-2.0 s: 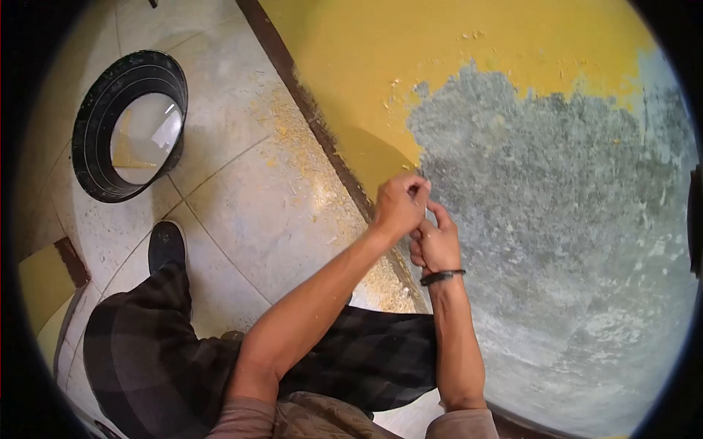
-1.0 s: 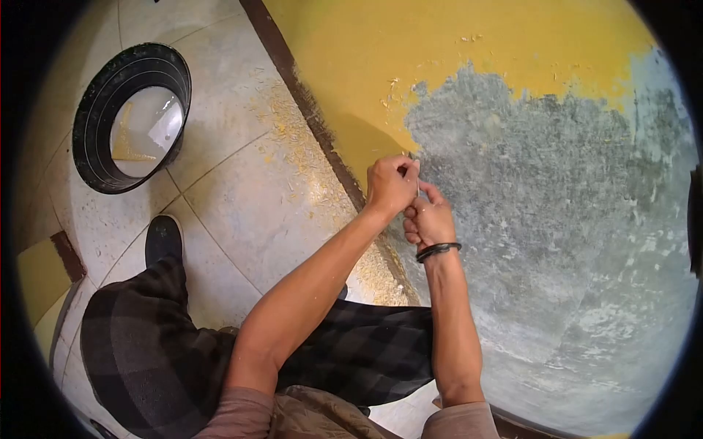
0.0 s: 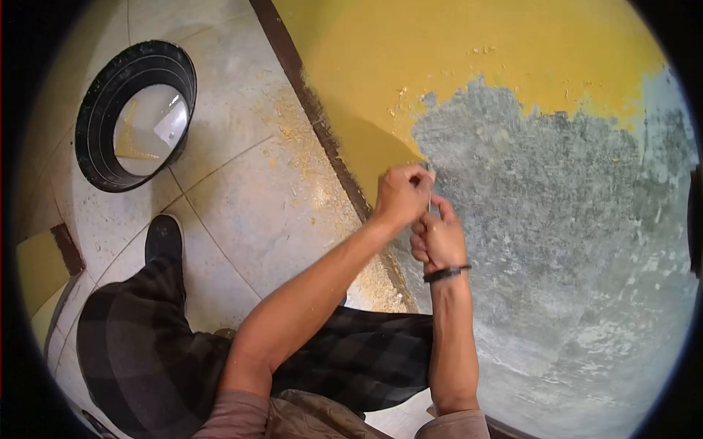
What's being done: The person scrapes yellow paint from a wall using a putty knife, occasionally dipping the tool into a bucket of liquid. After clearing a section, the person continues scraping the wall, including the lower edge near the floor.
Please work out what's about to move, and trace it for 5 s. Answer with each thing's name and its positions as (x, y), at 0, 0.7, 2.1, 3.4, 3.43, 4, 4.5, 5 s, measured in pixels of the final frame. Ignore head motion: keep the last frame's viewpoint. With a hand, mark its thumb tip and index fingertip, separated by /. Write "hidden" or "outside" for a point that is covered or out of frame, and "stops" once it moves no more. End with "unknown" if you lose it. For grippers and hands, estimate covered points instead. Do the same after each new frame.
metal putty knife: (428, 205) (424, 199) (427, 193) (420, 195) (418, 193) (417, 191) (413, 190) (410, 187)
left hand: (431, 174)/(426, 180) (427, 172)/(422, 178) (433, 181)/(419, 176) (420, 178)/(410, 186) (419, 177)/(409, 185) (418, 177)/(409, 186) (416, 174)/(407, 183) (412, 171)/(407, 182)
right hand: (418, 206)/(421, 192) (416, 205)/(419, 191) (422, 204)/(421, 192) (414, 200)/(416, 187) (413, 199)/(414, 187) (412, 199)/(414, 187) (406, 197)/(408, 186) (402, 188)/(405, 179)

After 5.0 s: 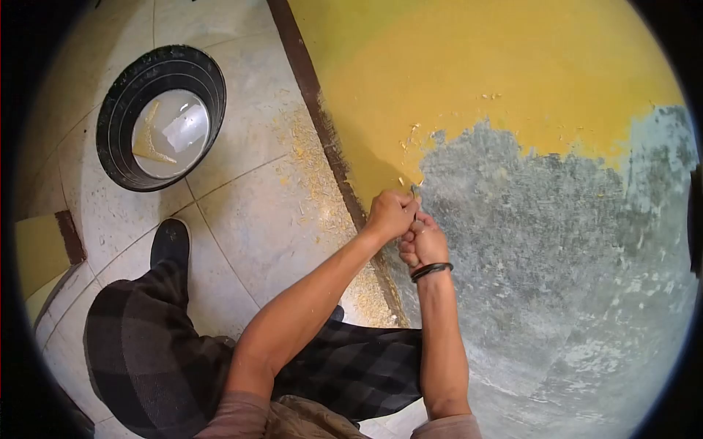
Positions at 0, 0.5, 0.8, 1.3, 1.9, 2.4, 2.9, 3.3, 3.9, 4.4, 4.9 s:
left hand: (418, 201)/(412, 210) (417, 196)/(409, 207) (426, 204)/(420, 212) (423, 200)/(412, 210) (421, 191)/(412, 200) (426, 195)/(417, 204) (429, 196)/(420, 207) (419, 198)/(413, 213) (417, 191)/(412, 206) (417, 197)/(409, 209) (422, 202)/(429, 228)
right hand: (408, 215)/(411, 207) (409, 218)/(409, 212) (417, 226)/(417, 216) (416, 221)/(416, 212) (412, 213)/(412, 207) (419, 217)/(418, 209) (422, 221)/(422, 212) (410, 220)/(408, 211) (409, 215)/(408, 211) (405, 214)/(407, 209) (419, 226)/(419, 219)

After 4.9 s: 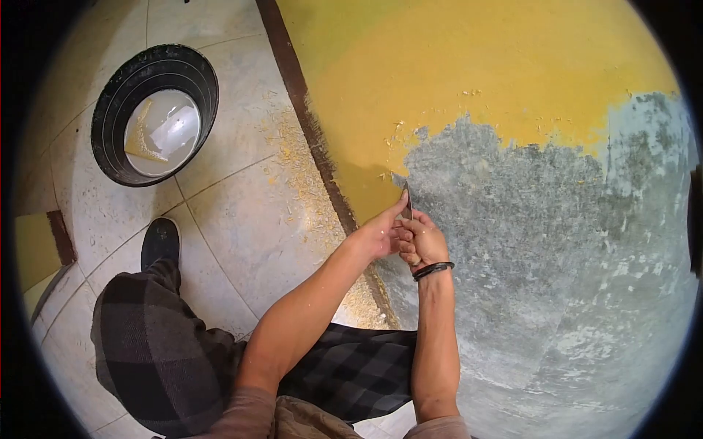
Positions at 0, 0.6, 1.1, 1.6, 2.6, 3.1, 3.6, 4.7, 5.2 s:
metal putty knife: (408, 210) (406, 203) (406, 205) (404, 209) (398, 194) (408, 197) (403, 196) (401, 187) (394, 179)
left hand: (407, 196)/(415, 221) (401, 182)/(412, 211) (402, 180)/(412, 204) (401, 187)/(407, 211) (398, 178)/(407, 204) (404, 177)/(410, 204) (398, 172)/(405, 198) (395, 160)/(403, 184) (393, 161)/(400, 188)
right hand: (405, 219)/(404, 213) (403, 212)/(405, 198) (400, 213)/(403, 198) (398, 217)/(401, 205) (392, 206)/(396, 198) (401, 206)/(403, 197) (395, 202)/(398, 193) (393, 197)/(394, 190) (388, 190)/(389, 183)

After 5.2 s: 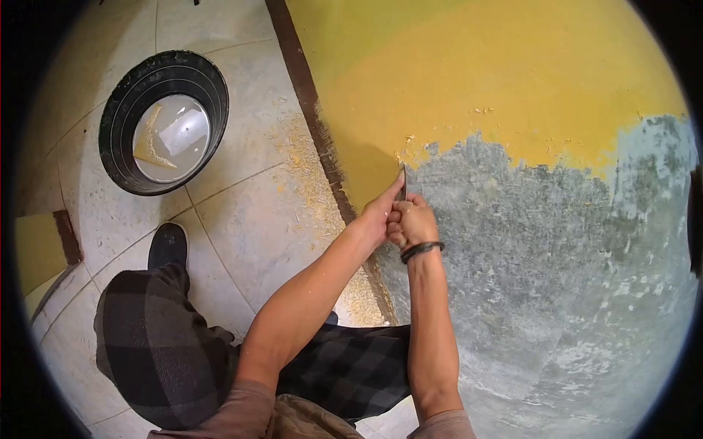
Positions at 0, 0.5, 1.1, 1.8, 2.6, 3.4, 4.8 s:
metal putty knife: (403, 193) (400, 206) (407, 211) (402, 201) (422, 251) (410, 252) (409, 251)
left hand: (402, 175)/(408, 203) (402, 189)/(402, 214) (405, 186)/(408, 212) (406, 185)/(410, 205) (419, 238)/(423, 260) (408, 237)/(412, 246) (408, 235)/(411, 241)
right hand: (397, 204)/(398, 197) (390, 212)/(394, 206) (402, 213)/(403, 200) (398, 214)/(398, 203) (415, 261)/(416, 255) (407, 259)/(410, 250) (409, 252)/(410, 242)

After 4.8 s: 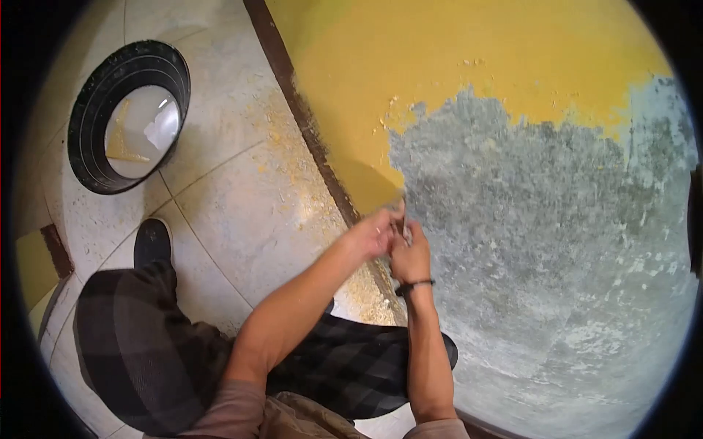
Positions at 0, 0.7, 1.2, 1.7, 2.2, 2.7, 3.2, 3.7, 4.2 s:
metal putty knife: (402, 225) (403, 223) (392, 214) (403, 229) (400, 230) (391, 218) (400, 223) stops
left hand: (399, 207)/(404, 214) (404, 205)/(406, 217) (394, 204)/(396, 217) (409, 216)/(400, 210) (406, 214)/(400, 214) (396, 201)/(390, 202) (406, 205)/(400, 204) (407, 204)/(403, 205) (411, 203)/(406, 205)
right hand: (402, 227)/(402, 216) (398, 233)/(400, 226) (387, 226)/(394, 211) (396, 245)/(398, 227) (392, 237)/(394, 226) (386, 226)/(388, 212) (391, 232)/(396, 214) (394, 232)/(398, 215) (396, 233)/(400, 218)

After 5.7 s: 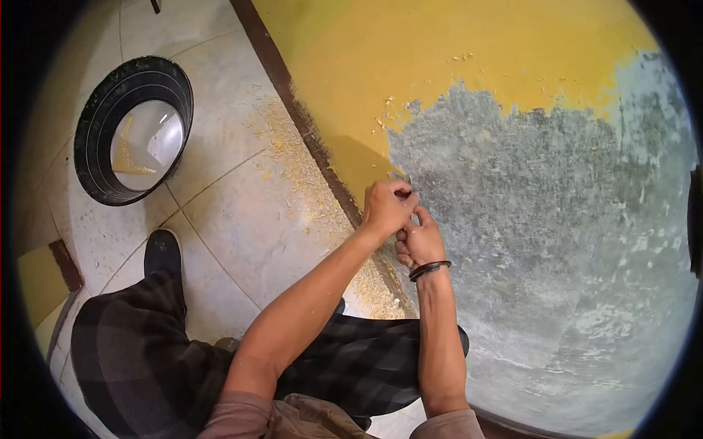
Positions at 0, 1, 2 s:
metal putty knife: (410, 212) (396, 203) (404, 211)
right hand: (399, 214)/(402, 200) (383, 209)/(390, 200) (394, 214)/(395, 200)

